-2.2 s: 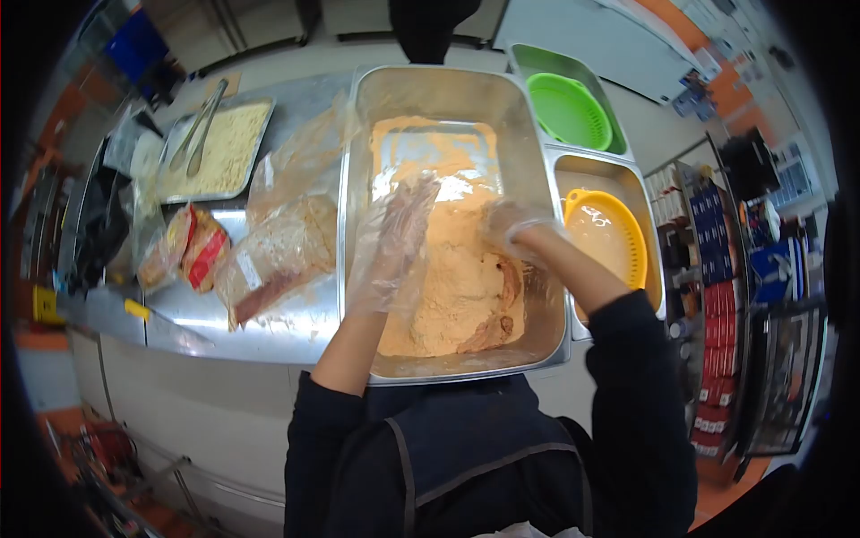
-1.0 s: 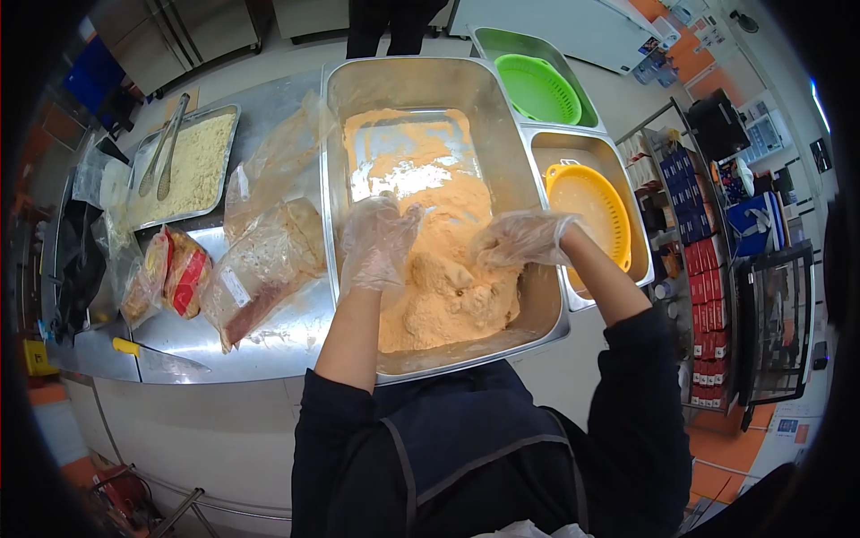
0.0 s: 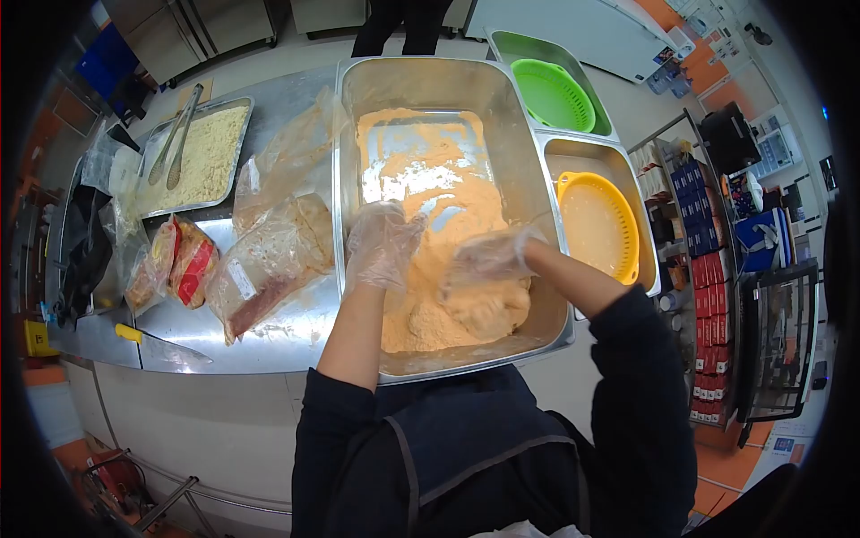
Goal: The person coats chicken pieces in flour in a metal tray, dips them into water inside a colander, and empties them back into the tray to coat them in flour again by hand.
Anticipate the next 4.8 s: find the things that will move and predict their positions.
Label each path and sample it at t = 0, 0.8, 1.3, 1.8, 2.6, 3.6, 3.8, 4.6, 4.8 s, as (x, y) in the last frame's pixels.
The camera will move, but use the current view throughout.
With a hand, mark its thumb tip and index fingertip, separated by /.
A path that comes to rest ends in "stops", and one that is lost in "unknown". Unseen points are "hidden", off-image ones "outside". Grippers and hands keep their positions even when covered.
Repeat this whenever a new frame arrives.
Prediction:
flour-coated chicken pieces: (473, 299) (472, 289) (457, 275) (459, 257) (456, 277) (448, 281) (449, 266) (438, 268) (442, 284)
left hand: (424, 214)/(399, 221) (443, 236)/(416, 253) (421, 256)/(403, 263) (380, 201)/(386, 197) (406, 248)/(392, 244) (443, 292)/(446, 287) (408, 241)/(414, 234) (384, 183)/(373, 187) (387, 187)/(370, 174)
right hand: (466, 269)/(456, 266) (492, 255)/(481, 263) (486, 261)/(486, 272) (513, 183)/(495, 203) (490, 265)/(490, 266) (466, 267)/(462, 281) (475, 232)/(472, 232) (410, 178)/(405, 178) (392, 229)/(388, 230)

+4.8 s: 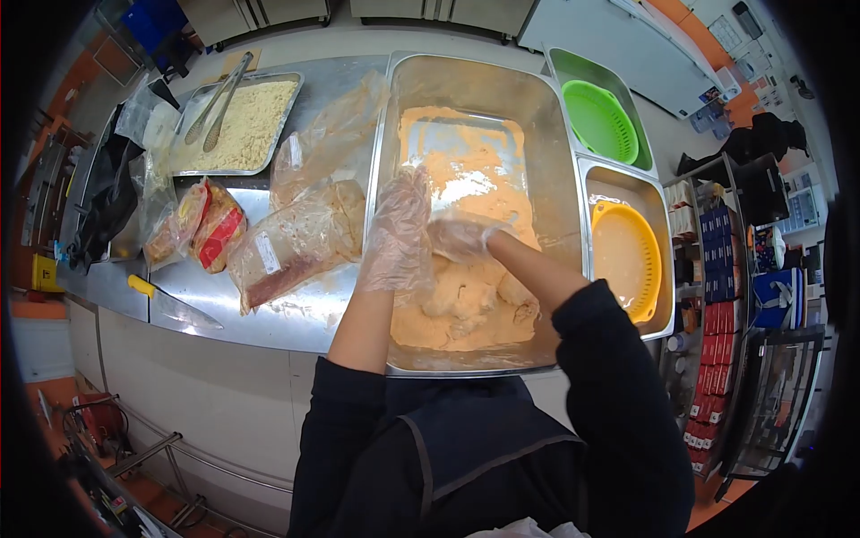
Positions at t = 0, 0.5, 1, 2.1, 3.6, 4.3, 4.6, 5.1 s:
flour-coated chicken pieces: (466, 291) (471, 296) (473, 291) (467, 281) (470, 299) (469, 280) (467, 288) (457, 270)
left hand: (428, 187)/(413, 171) (436, 193)/(419, 213) (444, 240)/(418, 241) (435, 210)/(420, 213) (446, 279)/(425, 265) (420, 229)/(413, 236) (472, 254)/(452, 251) (422, 218)/(425, 219)
right hand: (427, 229)/(422, 228) (465, 227)/(459, 220) (536, 281)/(525, 256) (464, 215)/(456, 204) (509, 284)/(525, 278) (511, 264)/(503, 238) (478, 263)/(488, 263) (518, 251)/(513, 242)

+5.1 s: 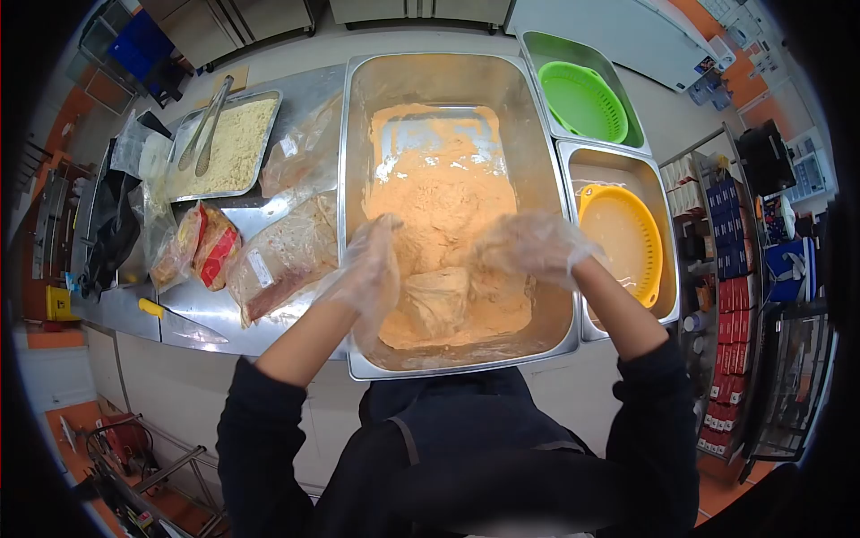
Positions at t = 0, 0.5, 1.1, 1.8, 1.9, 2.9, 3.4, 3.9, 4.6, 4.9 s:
flour-coated chicken pieces: (441, 269) (454, 271) (459, 289) (453, 280) (455, 283) (459, 270) (464, 294) (465, 306) (456, 284) (456, 289)
left hand: (398, 221)/(403, 222) (407, 221)/(403, 210) (441, 244)/(434, 256) (399, 208)/(406, 208) (405, 201)/(399, 220) (423, 216)/(436, 228) (411, 228)/(393, 235) (442, 282)/(431, 263) (411, 236)/(422, 240) (449, 266)/(425, 261)
right hand: (497, 246)/(493, 237) (452, 182)/(444, 193) (472, 246)/(481, 246) (455, 212)/(444, 200) (459, 224)/(441, 215) (497, 235)/(481, 234) (451, 241)/(434, 239) (513, 303)/(529, 280) (479, 262)/(477, 229) (469, 261)/(491, 259)

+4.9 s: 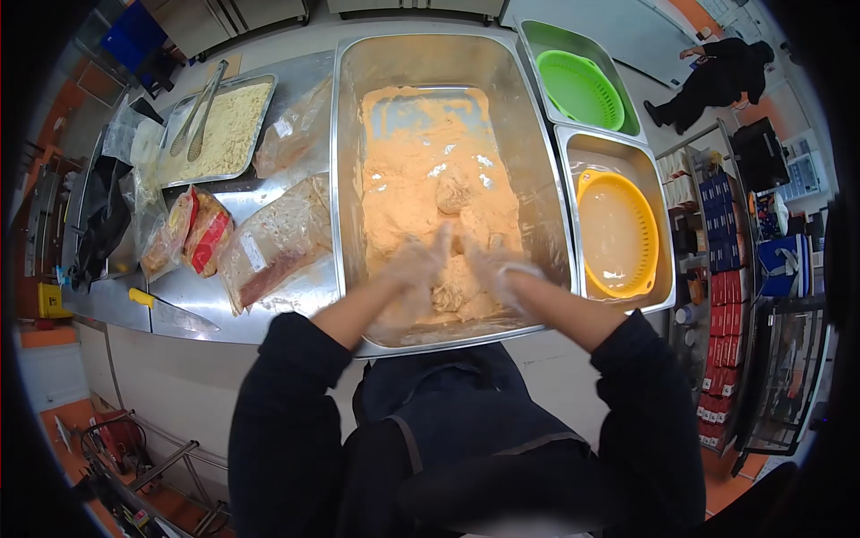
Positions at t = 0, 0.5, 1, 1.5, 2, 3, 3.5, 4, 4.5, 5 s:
flour-coated chicken pieces: (454, 272) (459, 247) (450, 274) (452, 265) (449, 263) (455, 251) (460, 270) (456, 272) (453, 260) (452, 262)
left hand: (448, 248)/(422, 244) (418, 215)/(423, 222) (407, 199)/(383, 206) (447, 216)/(422, 224) (405, 238)/(407, 233) (403, 242)/(410, 220) (416, 198)/(395, 201) (447, 231)/(441, 220) (406, 190)/(400, 181) (421, 187)/(421, 184)
right hand: (468, 242)/(489, 242) (477, 211)/(490, 192) (431, 258)/(415, 253) (469, 223)/(477, 244) (486, 254)/(464, 205) (485, 176)/(489, 179) (469, 241)/(449, 229) (480, 222)/(487, 229) (504, 199)/(500, 186) (465, 214)/(468, 220)

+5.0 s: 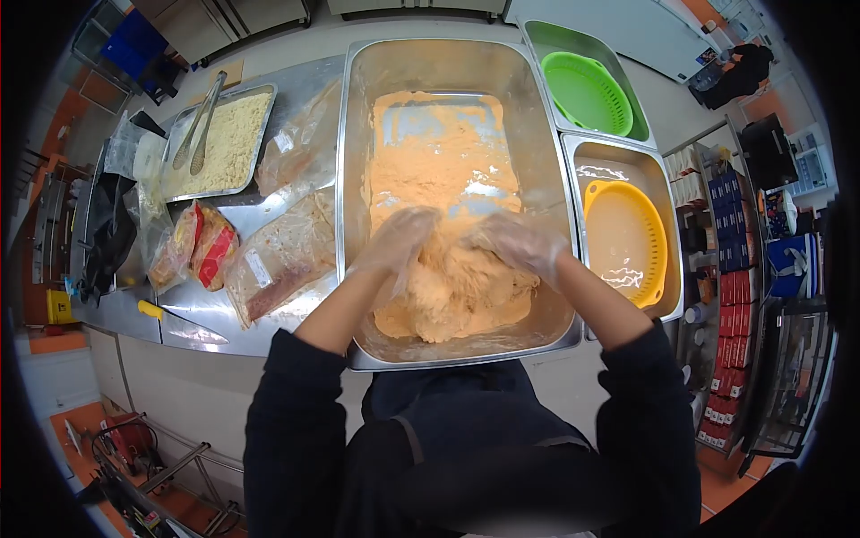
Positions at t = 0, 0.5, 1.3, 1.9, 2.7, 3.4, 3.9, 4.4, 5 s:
flour-coated chicken pieces: (457, 280) (455, 286) hidden hidden (451, 291) (459, 260) (465, 269) (454, 267) (449, 287)
left hand: (424, 204)/(424, 199) (450, 245)/(429, 242) (407, 223)/(405, 214) (386, 196)/(373, 187) (412, 219)/(386, 219) (431, 248)/(429, 237) (452, 227)/(433, 236) (417, 249)/(423, 244) (408, 225)/(390, 224)
right hand: (469, 232)/(473, 236) (459, 268)/(470, 237) (400, 221)/(388, 211) (294, 273)/(288, 265) (473, 288)/(463, 257) (467, 240)/(481, 197) (472, 242)/(478, 247) (489, 247)/(481, 226) (440, 274)/(434, 264)

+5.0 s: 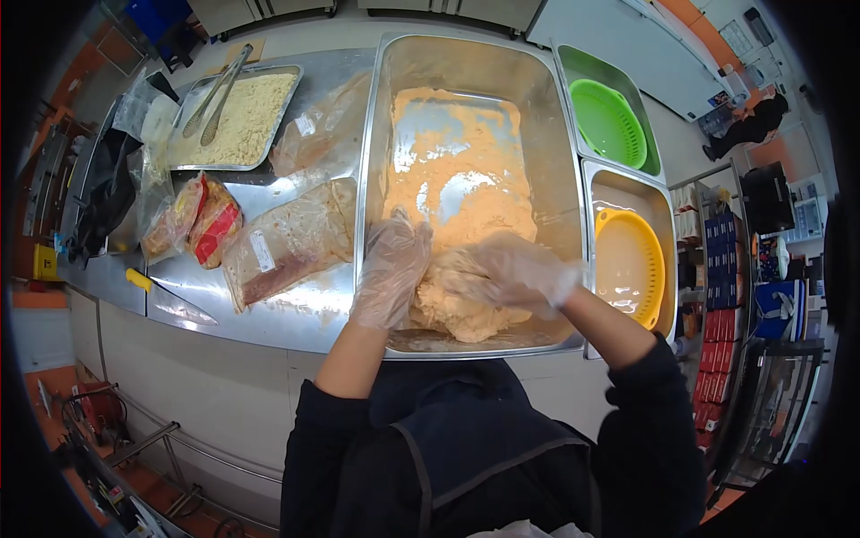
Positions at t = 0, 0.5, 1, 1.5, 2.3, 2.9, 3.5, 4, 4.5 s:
flour-coated chicken pieces: (464, 293) (472, 288) (463, 269) (464, 269) (472, 279) (467, 284) (474, 281) (474, 281) (479, 289)
left hand: (428, 227)/(408, 224) (471, 238)/(433, 237) (427, 230)/(414, 231) (413, 232)/(409, 236) (457, 243)/(463, 227) (422, 206)/(411, 221) (423, 213)/(413, 200) (421, 191)/(410, 176) (433, 250)/(425, 225)
right hand: (460, 279)/(452, 269) (470, 245)/(481, 243) (515, 240)/(509, 215) (457, 211)/(438, 202) (486, 237)/(487, 247) (450, 249)/(446, 242) (468, 141)/(467, 125) (416, 227)/(403, 230) (538, 273)/(518, 249)

